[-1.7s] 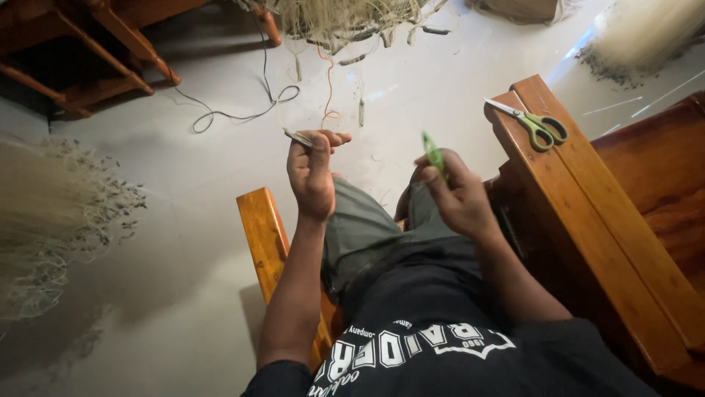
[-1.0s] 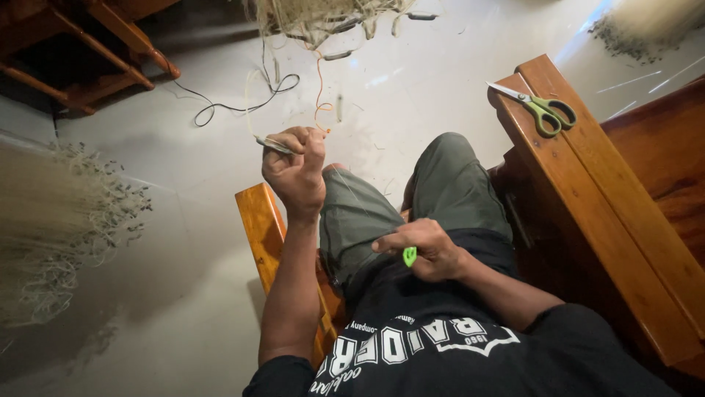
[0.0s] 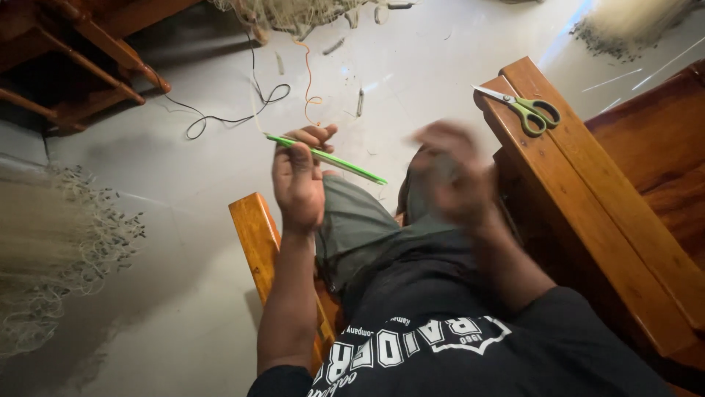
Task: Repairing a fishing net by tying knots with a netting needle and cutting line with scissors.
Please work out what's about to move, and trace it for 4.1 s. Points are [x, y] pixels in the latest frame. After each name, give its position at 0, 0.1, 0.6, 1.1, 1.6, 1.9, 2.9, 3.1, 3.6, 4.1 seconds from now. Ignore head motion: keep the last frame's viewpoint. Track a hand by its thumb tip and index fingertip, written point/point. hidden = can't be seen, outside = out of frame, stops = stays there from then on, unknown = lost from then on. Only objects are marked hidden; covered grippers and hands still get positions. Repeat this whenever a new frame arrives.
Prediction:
green netting needle: [326, 159] [319, 157] [316, 156] [318, 154] [325, 165] [331, 172] [329, 175] [330, 175] [330, 176] [307, 163]
green-handled scissors: [521, 108] [521, 108] [521, 108] [529, 105] [488, 99] [433, 123] [402, 128] [402, 128] [429, 116] [552, 123]
fishing net line with lead weights: [280, 141] [270, 140] [270, 141] [275, 142] [284, 145] [292, 147] [293, 147] [293, 148] [291, 146] [256, 144]
left hand: [296, 147]/[316, 144] [289, 145]/[304, 144] [291, 146]/[305, 146] [297, 147]/[312, 148] [307, 154]/[323, 157] [314, 159]/[330, 165] [317, 161]/[333, 165] [317, 163]/[334, 166] [310, 161]/[330, 165] [279, 148]/[290, 145]
right hand: [419, 157]/[419, 142] [489, 118]/[486, 117] [557, 123]/[556, 113] [527, 128]/[547, 107] [490, 127]/[508, 89] [456, 116]/[436, 99] [433, 109]/[411, 102] [434, 109]/[410, 102] [450, 109]/[436, 92] [571, 138]/[567, 118]

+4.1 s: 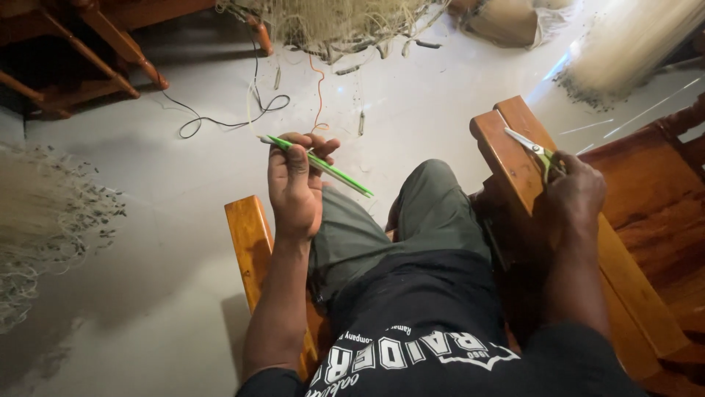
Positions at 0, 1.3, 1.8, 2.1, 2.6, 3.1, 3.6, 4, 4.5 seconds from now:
green netting needle: [319, 164] [437, 104] [425, 76] [374, 77] [454, 76] [471, 91] [430, 142] [424, 179] [609, 132]
fishing net line with lead weights: [273, 141] [235, 142] [319, 139] [335, 141] [294, 135] [263, 133] [223, 135] [223, 135] [232, 135]
left hand: [295, 147]/[305, 146] [283, 151]/[260, 143] [335, 175]/[322, 148] [374, 188]/[359, 149] [309, 163]/[303, 164] [269, 148]/[269, 151] [217, 149]/[224, 153] [225, 152]/[226, 160] [231, 148]/[231, 152]
right hand: [556, 170]/[553, 152] [421, 118]/[419, 101] [404, 85]/[411, 59] [354, 95]/[359, 69] [471, 55]/[468, 48] [479, 78]/[469, 68] [419, 165]/[414, 145] [426, 195]/[423, 181] [618, 129]/[593, 121]

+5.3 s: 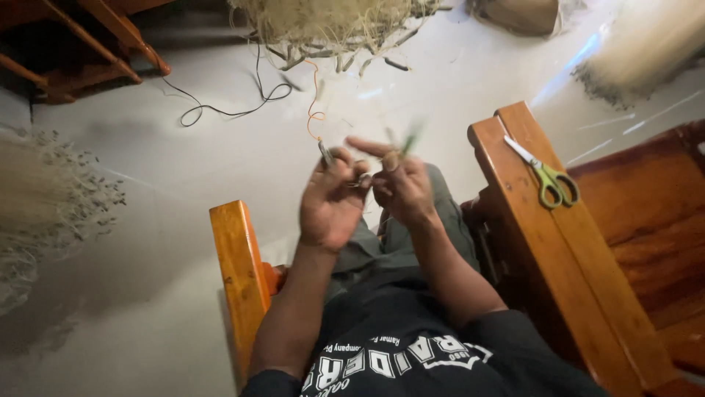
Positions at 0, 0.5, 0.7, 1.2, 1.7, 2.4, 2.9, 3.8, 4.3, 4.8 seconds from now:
green netting needle: [405, 150] [665, 170] [640, 108] [573, 79] [494, 76] [416, 131] [516, 174] [482, 136] [501, 128] [472, 116]
fishing net line with lead weights: [328, 158] [284, 69] [243, 99] [308, 132] [318, 148] [374, 152] [353, 123] [333, 146] [345, 154] [349, 151]
left hand: [345, 169]/[344, 151] [245, 39]/[249, 20] [226, 91]/[222, 80] [216, 154]/[220, 144] [124, 182]/[129, 167] [359, 153]/[359, 146] [298, 72]/[294, 36] [246, 146]/[246, 146] [240, 156]/[245, 163] [315, 167]/[312, 167]
right hand: [395, 152]/[361, 155] [628, 147]/[605, 129] [616, 86]/[603, 69] [550, 55]/[536, 52] [470, 60]/[452, 63] [398, 138]/[370, 134] [480, 157]/[456, 146] [441, 126]/[442, 115] [467, 122]/[472, 112] [450, 107]/[441, 100]

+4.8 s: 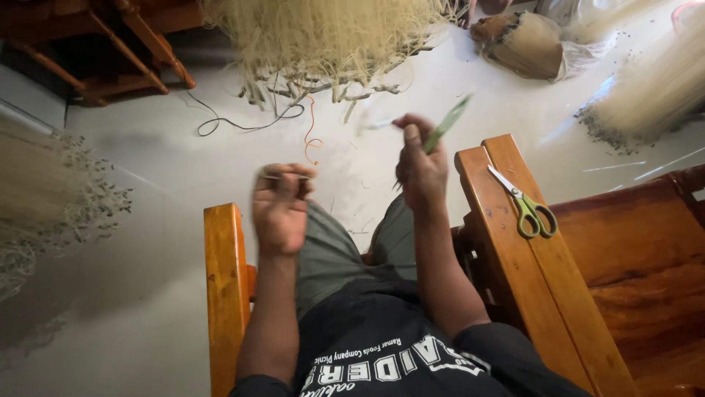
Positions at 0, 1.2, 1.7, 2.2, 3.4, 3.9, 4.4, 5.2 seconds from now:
green netting needle: [434, 139] [480, 146] [471, 141] [423, 196] [498, 155] [431, 136] [343, 135] [386, 165]
fishing net line with lead weights: [319, 161] [299, 157] [304, 180] [337, 154] [285, 150] [249, 194] [262, 220] [237, 190]
left hand: [287, 173]/[284, 173] [218, 148]/[216, 132] [245, 168]/[249, 156] [296, 137]/[316, 127] [81, 143]/[91, 125] [180, 177]/[188, 159] [174, 200]/[189, 180] [90, 190]/[107, 173]
right hand: [414, 129]/[407, 123] [462, 127]/[453, 120] [452, 120]/[445, 114] [386, 181]/[368, 157] [482, 133]/[468, 127] [404, 147]/[391, 130] [301, 129]/[293, 128] [347, 158]/[340, 153]

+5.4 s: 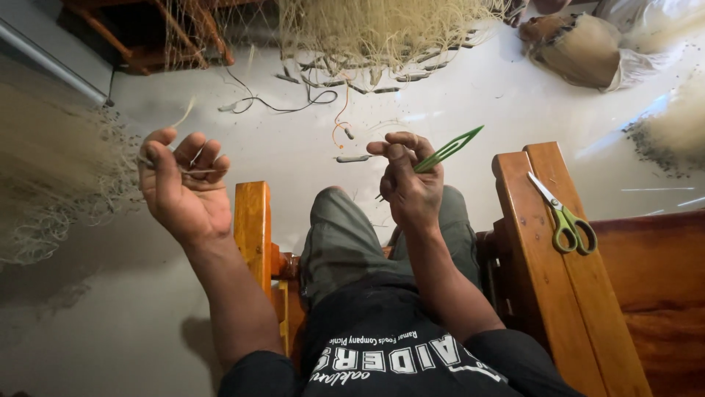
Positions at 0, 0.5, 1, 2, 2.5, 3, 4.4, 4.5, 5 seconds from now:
green netting needle: [430, 161] [436, 170] [433, 179] [458, 173] [481, 190] outside [452, 155] [423, 160] [443, 171]
fishing net line with lead weights: [281, 165] [292, 164] [376, 157] [391, 168] [416, 162] [363, 95] [354, 163] [374, 168] [366, 171]
left hand: [150, 148]/[167, 136] [170, 149]/[186, 144] [358, 170]/[357, 151] [393, 176]/[378, 170] [400, 156]/[412, 151] [324, 50]/[327, 24] [319, 160]/[324, 151] [342, 166]/[350, 156] [334, 168]/[349, 164]
right hand: [393, 145]/[391, 137] [407, 150]/[403, 141] [410, 157]/[401, 149] [432, 151]/[433, 135] [440, 169]/[428, 157] outside/[703, 180] [430, 162]/[425, 144] [423, 156]/[377, 158] [418, 151]/[398, 144]

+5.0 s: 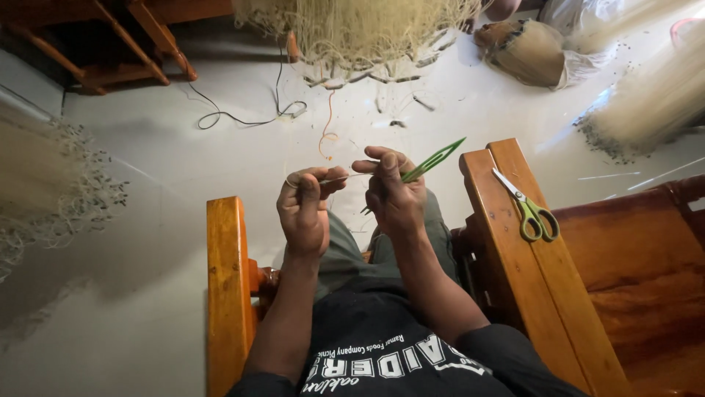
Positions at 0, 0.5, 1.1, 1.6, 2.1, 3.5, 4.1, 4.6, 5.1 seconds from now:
green netting needle: [415, 173] [427, 176] [446, 170] [421, 161] [554, 208] [431, 177] [433, 180] stops
green-handled scissors: [528, 206] [528, 206] [528, 206] [528, 206] [528, 206] [430, 157] [437, 159] stops
fishing net line with lead weights: [342, 178] [350, 176] [351, 170] [329, 177] [274, 186] [342, 161] [365, 175] [368, 179] [372, 182]
left hand: [309, 177]/[324, 172] [303, 162]/[320, 164] [323, 166]/[325, 159] [293, 171]/[303, 170] [254, 185]/[261, 183] [360, 156]/[343, 159] [386, 168]/[371, 173] [388, 171]/[375, 177] [395, 175]/[381, 181]
right hand: [390, 156]/[370, 150] [404, 158]/[385, 154] [423, 151]/[413, 141] [390, 160]/[379, 159] [542, 217]/[551, 212] [424, 174]/[430, 145] [424, 172]/[436, 148] stops

